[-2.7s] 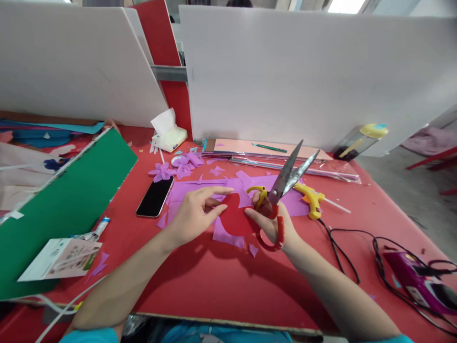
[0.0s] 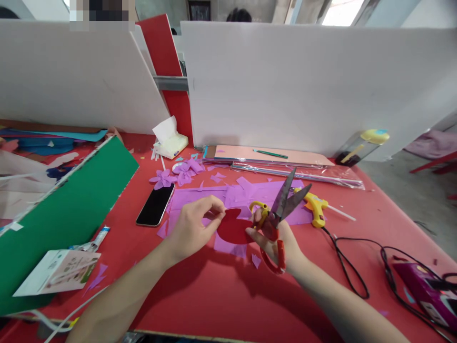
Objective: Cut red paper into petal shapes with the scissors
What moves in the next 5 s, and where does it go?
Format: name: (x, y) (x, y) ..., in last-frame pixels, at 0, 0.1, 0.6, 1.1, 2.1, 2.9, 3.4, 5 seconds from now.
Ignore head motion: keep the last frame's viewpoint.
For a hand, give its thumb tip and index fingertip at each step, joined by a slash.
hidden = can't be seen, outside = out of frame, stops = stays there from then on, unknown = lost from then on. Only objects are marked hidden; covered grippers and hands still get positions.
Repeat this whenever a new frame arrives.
scissors with red and yellow handles: (273, 220) (274, 219) (277, 218) (282, 214) (273, 212) (262, 230) (254, 244) (250, 244)
red petal-shaped paper: (235, 227) (235, 227) (238, 225) (235, 215) (232, 216) (235, 227) (245, 223) (246, 221)
left hand: (220, 212)/(224, 215) (219, 213)/(225, 223) (225, 217)/(239, 216) (217, 207)/(227, 204) (214, 207)/(222, 198) (215, 211)/(224, 201) (223, 212)/(228, 198) (223, 217)/(231, 199)
right hand: (248, 228)/(256, 226) (249, 228)/(256, 225) (252, 225)/(259, 223) (254, 224)/(262, 219) (259, 221)/(259, 221) unknown

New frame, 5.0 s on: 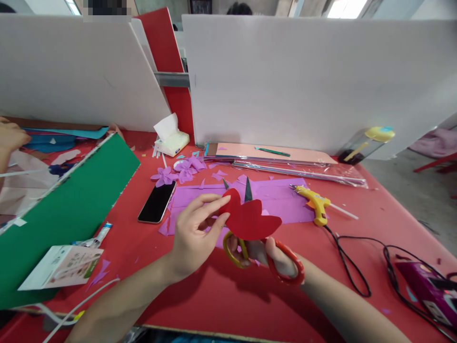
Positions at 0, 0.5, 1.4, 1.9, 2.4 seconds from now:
right hand: (265, 238)/(240, 251) (260, 235)/(232, 253) (262, 236)/(242, 255) (262, 236)/(236, 252) (256, 241)/(238, 255)

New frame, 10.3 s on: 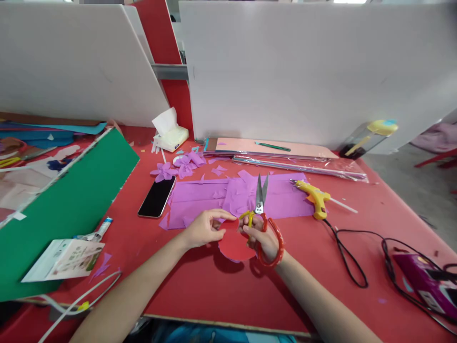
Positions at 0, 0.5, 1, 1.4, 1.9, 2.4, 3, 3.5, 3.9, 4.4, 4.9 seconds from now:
scissors with red and yellow handles: (260, 212) (261, 219) (258, 223) (257, 220) (259, 228) (256, 233) (256, 232) (257, 232) (257, 230) stops
red petal-shaped paper: (236, 243) (239, 251) (238, 255) (228, 241) (223, 221) (234, 231) (237, 234) (240, 237) (240, 235) (238, 234) (233, 233)
left hand: (225, 233)/(237, 221) (230, 240)/(241, 224) (239, 231)/(241, 232) (233, 220)/(232, 223) (234, 196)/(234, 198) (243, 205)/(241, 205) (246, 207)/(244, 208) (247, 208)/(246, 209) (247, 207)/(247, 207) (246, 205)/(242, 205) (242, 204)/(231, 193)
right hand: (242, 226)/(246, 225) (240, 232)/(247, 230) (239, 235)/(245, 233) (246, 229)/(242, 230) (253, 236)/(245, 241) (246, 245)/(244, 240) (244, 244)/(243, 241) (248, 239)/(241, 238) (256, 237)/(236, 233) (263, 239)/(237, 239) (261, 240)/(251, 251)

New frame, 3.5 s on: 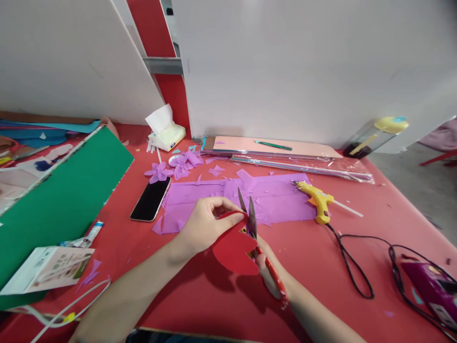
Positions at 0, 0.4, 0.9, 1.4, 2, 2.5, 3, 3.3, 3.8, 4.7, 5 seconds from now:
scissors with red and yellow handles: (255, 240) (254, 239) (254, 239) (252, 237) (250, 234) (245, 239) (245, 240) (245, 241) (244, 242) (246, 239) (247, 239)
red petal-shaped paper: (235, 248) (235, 246) (233, 245) (227, 243) (213, 243) (211, 246) (212, 246) (213, 247) (212, 248) (212, 245) (214, 240)
left hand: (244, 215)/(242, 216) (244, 214)/(243, 214) (242, 211)/(238, 211) (237, 211)/(226, 199) (232, 211)/(221, 195) (231, 216)/(223, 193) (231, 215)/(226, 186) (231, 215)/(227, 186) (231, 215)/(226, 187) (229, 215)/(225, 187) (229, 211)/(224, 183)
right hand: (244, 249)/(238, 246) (253, 247)/(232, 241) (260, 250)/(233, 247) (258, 252)/(248, 260) (254, 246)/(240, 249) (256, 262)/(232, 253) unknown

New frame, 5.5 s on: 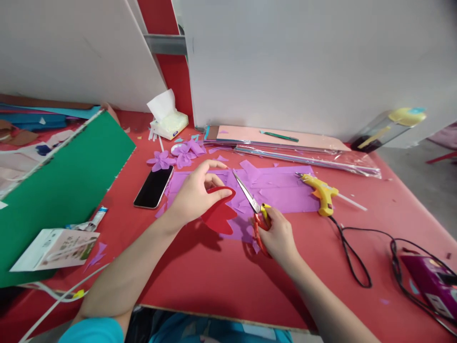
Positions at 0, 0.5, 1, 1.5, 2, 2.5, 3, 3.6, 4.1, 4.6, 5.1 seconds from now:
red petal-shaped paper: (219, 213) (218, 208) (225, 220) (222, 212) (198, 204) (204, 239) stops
purple petal-shaped paper: hidden hidden hidden hidden (225, 208) (226, 208) (223, 202) (205, 186) (206, 195) (207, 201) hidden
left hand: (232, 191)/(226, 171) (229, 184)/(227, 182) (236, 196)/(234, 193) (217, 195)/(211, 195) (210, 190)/(207, 192) (220, 200)/(220, 208) (218, 201)/(218, 199) (206, 187)/(203, 185) (203, 191)/(200, 183) (203, 196)/(205, 191) (228, 191)/(229, 182)
right hand: (254, 218)/(257, 219) (260, 211)/(263, 205) (239, 232)/(239, 209) unknown

